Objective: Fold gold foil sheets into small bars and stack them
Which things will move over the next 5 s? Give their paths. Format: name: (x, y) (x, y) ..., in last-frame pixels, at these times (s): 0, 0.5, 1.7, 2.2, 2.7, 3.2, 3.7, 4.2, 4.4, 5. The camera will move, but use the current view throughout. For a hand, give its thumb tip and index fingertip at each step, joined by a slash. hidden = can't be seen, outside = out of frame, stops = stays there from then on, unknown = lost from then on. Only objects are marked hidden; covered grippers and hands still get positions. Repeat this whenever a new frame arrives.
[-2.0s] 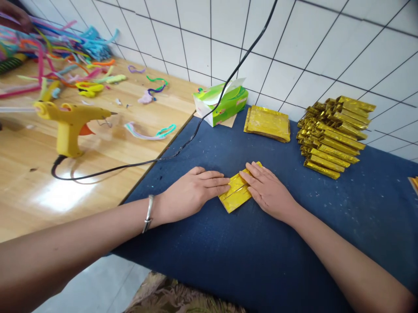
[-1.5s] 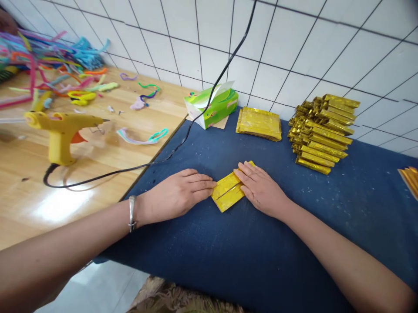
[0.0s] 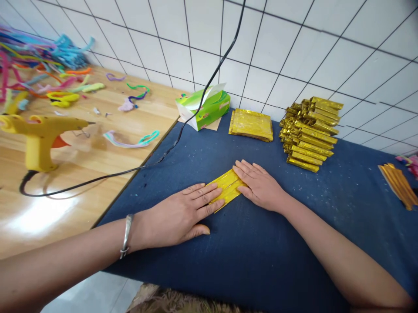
folded gold foil sheet: (225, 189) (227, 187) (233, 194) (233, 194) (237, 189) stops
left hand: (210, 231)/(225, 203) (209, 230)/(224, 205) (223, 206)/(228, 202) (217, 203)/(231, 206) (224, 202)/(237, 201) (228, 203)/(239, 199) (228, 205)/(244, 193) (229, 203)/(243, 191) (229, 204)/(239, 188) (230, 204)/(245, 172)
right hand: (240, 189)/(234, 168) (240, 188)/(240, 163) (236, 224)/(234, 193) unknown

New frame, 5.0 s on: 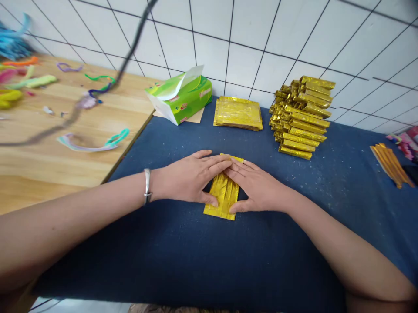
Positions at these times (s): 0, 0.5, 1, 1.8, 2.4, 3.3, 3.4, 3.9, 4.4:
left hand: (218, 204)/(233, 166) (215, 206)/(229, 165) (210, 218)/(235, 206) unknown

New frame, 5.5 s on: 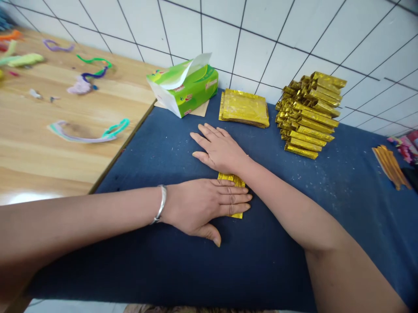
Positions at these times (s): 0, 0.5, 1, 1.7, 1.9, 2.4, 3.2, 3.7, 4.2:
right hand: (195, 153)/(192, 134) (217, 152)/(210, 137) (230, 151)/(221, 136) (238, 209)/(233, 173) (243, 218)/(233, 180) (245, 214)/(233, 185) (241, 222)/(234, 200) (243, 212)/(237, 204) (243, 209)/(238, 205)

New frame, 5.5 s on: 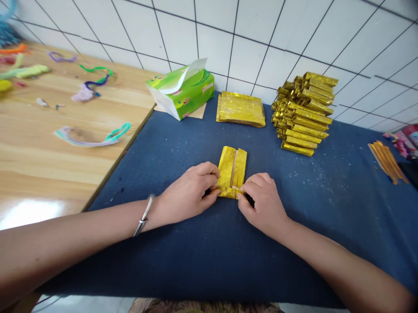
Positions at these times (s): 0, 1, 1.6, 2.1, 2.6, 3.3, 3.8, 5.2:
folded gold foil sheet: (231, 174) (235, 157) (235, 157) (236, 158) (235, 158) (234, 158) (232, 157) (245, 171)
left hand: (216, 190)/(213, 194) (226, 171)/(223, 173) (225, 172)/(223, 173) (225, 172)/(222, 174) (224, 173)/(222, 173) (220, 178)/(233, 177) (219, 189)/(230, 183) (222, 181)/(230, 169)
right hand: (241, 194)/(242, 197) (243, 175)/(243, 175) (241, 177)/(244, 175) (243, 176)/(245, 178) (243, 177)/(245, 176) (243, 177)/(245, 174) (246, 185)/(235, 179) (233, 217)/(222, 207)

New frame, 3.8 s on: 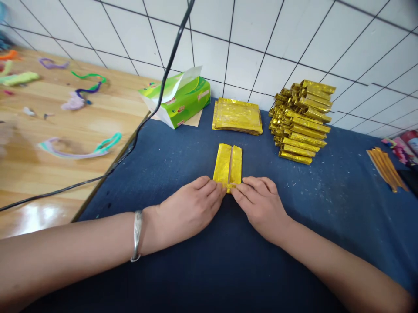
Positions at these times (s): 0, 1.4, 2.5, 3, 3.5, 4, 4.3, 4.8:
folded gold foil sheet: (227, 169) (240, 184) (220, 214) (232, 197) (234, 186) (230, 183) (231, 183) (234, 182)
left hand: (213, 204)/(225, 196) (217, 194)/(225, 181) (214, 187)/(225, 187) (216, 187)/(229, 176) (218, 186)/(229, 167) (216, 182)/(227, 163) (216, 184)/(228, 164) (216, 185)/(230, 167)
right hand: (241, 199)/(230, 192) (227, 235)/(216, 224) (237, 204)/(229, 184) (248, 186)/(240, 171) (252, 181)/(243, 164) (253, 186)/(243, 165) (251, 184)/(239, 173) (253, 182)/(240, 171)

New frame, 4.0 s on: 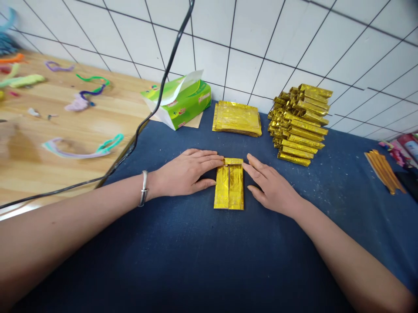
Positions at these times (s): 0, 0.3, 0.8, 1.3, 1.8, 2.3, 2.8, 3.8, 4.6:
folded gold foil sheet: (230, 183) (230, 183) (233, 183) (232, 182) (232, 181) (233, 177) (234, 172) stops
left hand: (216, 182)/(226, 164) (216, 184)/(228, 165) (216, 186)/(229, 167) (223, 189)/(228, 169) (224, 196)/(229, 181) (221, 203)/(227, 199) (224, 192)/(223, 193) (223, 190)/(214, 192) (223, 194)/(230, 195)
right hand: (252, 186)/(242, 165) (250, 185)/(239, 173) (252, 183)/(239, 172) (247, 198)/(239, 197) (244, 200)/(240, 198) (244, 199)/(239, 197) (243, 192)/(241, 195) (242, 192)/(251, 197) (247, 191)/(247, 191)

